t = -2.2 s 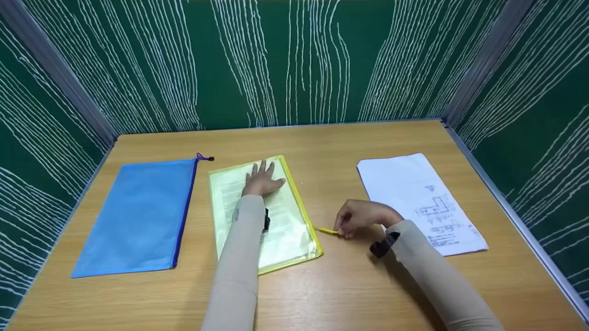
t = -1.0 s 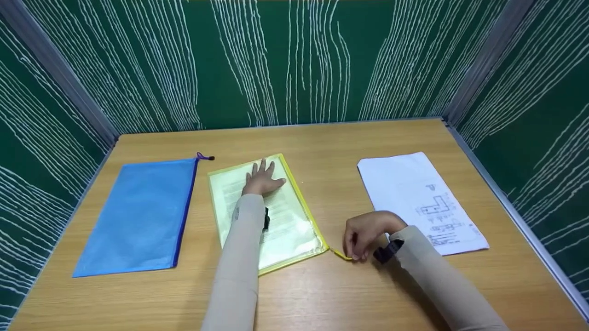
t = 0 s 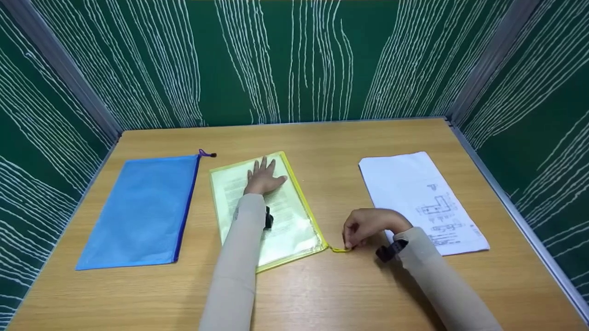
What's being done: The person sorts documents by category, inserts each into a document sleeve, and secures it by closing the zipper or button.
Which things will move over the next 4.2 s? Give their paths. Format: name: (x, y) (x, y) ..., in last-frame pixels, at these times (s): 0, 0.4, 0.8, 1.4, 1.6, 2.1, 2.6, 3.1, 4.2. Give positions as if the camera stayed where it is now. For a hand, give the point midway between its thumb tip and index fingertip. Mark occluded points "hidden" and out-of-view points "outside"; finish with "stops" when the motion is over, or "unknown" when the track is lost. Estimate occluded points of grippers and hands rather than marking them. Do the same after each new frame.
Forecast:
yellow zipper document sleeve: (269, 211) (268, 212) (268, 212) (268, 212) (268, 212) (267, 212) (266, 212) (268, 212) (287, 205)
right hand: (359, 244) (346, 224) (337, 196) (334, 178) (331, 182) (322, 188) (317, 193) (319, 195) (339, 191)

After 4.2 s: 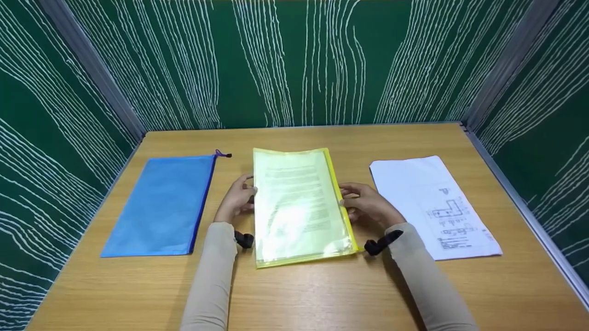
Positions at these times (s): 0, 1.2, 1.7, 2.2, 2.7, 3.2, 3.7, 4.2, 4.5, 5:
yellow zipper document sleeve: (298, 205) (331, 201) (336, 204) stops
left hand: (268, 179) (298, 174) (304, 176) (304, 180) (302, 181) (298, 182) (287, 179) (262, 176) (244, 177) (221, 182)
right hand: (348, 192) (382, 191) (387, 194) (389, 197) (388, 198) (387, 195) (388, 191) (406, 181) (419, 176) (438, 177)

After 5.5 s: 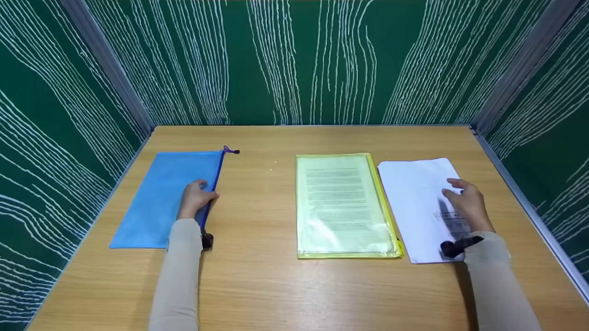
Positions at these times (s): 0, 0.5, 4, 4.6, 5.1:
blue zipper document sleeve: (172, 198) (172, 197) (231, 202) stops
white paper with technical drawing: (439, 208) (439, 208) (395, 188) (377, 194) (367, 191)
left hand: (223, 186) (223, 188) (277, 189) stops
right hand: (457, 182) (467, 193) (443, 179) (423, 184) (412, 182)

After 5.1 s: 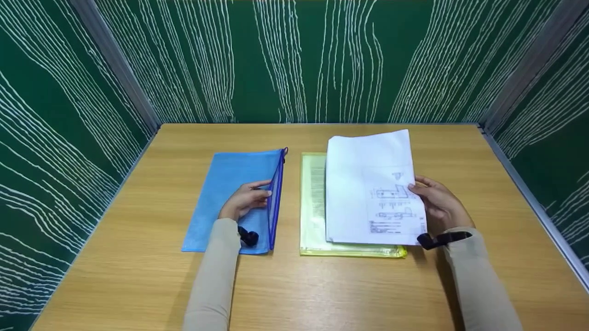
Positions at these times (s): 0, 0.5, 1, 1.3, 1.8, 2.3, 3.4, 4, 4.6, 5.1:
blue zipper document sleeve: (238, 200) (254, 199) (258, 198) stops
white paper with technical drawing: (373, 189) (361, 189) (346, 192) (341, 195) (340, 197) (340, 192) (337, 196) (336, 195) (334, 195) (326, 196)
left hand: (285, 185) (299, 183) (301, 182) (301, 182) (303, 183) stops
right hand: (418, 181) (406, 181) (390, 181) (385, 184) (381, 184) (382, 183) (379, 186) (378, 184) (374, 186) (365, 186)

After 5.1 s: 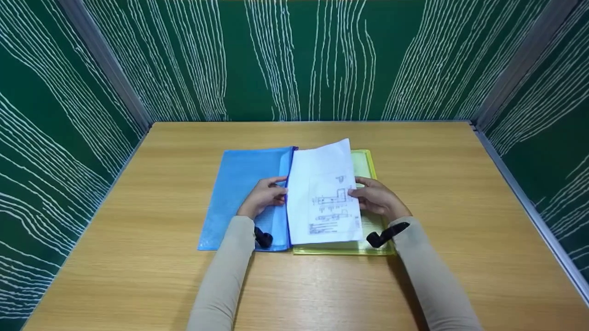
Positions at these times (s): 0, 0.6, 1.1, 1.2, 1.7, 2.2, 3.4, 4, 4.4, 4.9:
white paper with technical drawing: (319, 194) (317, 194) (315, 193) (313, 193) (302, 193) (293, 194) stops
right hand: (358, 184) (359, 185) (358, 185) (356, 185) (343, 185) (329, 186) (315, 184) (311, 183) (307, 184) (304, 185)

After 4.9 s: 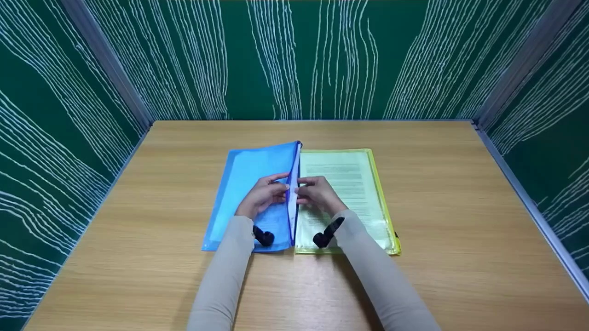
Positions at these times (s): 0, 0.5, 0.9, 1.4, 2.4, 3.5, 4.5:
right hand: (306, 184) (305, 186) (304, 187) (303, 188) (318, 181) (324, 165) (317, 148)

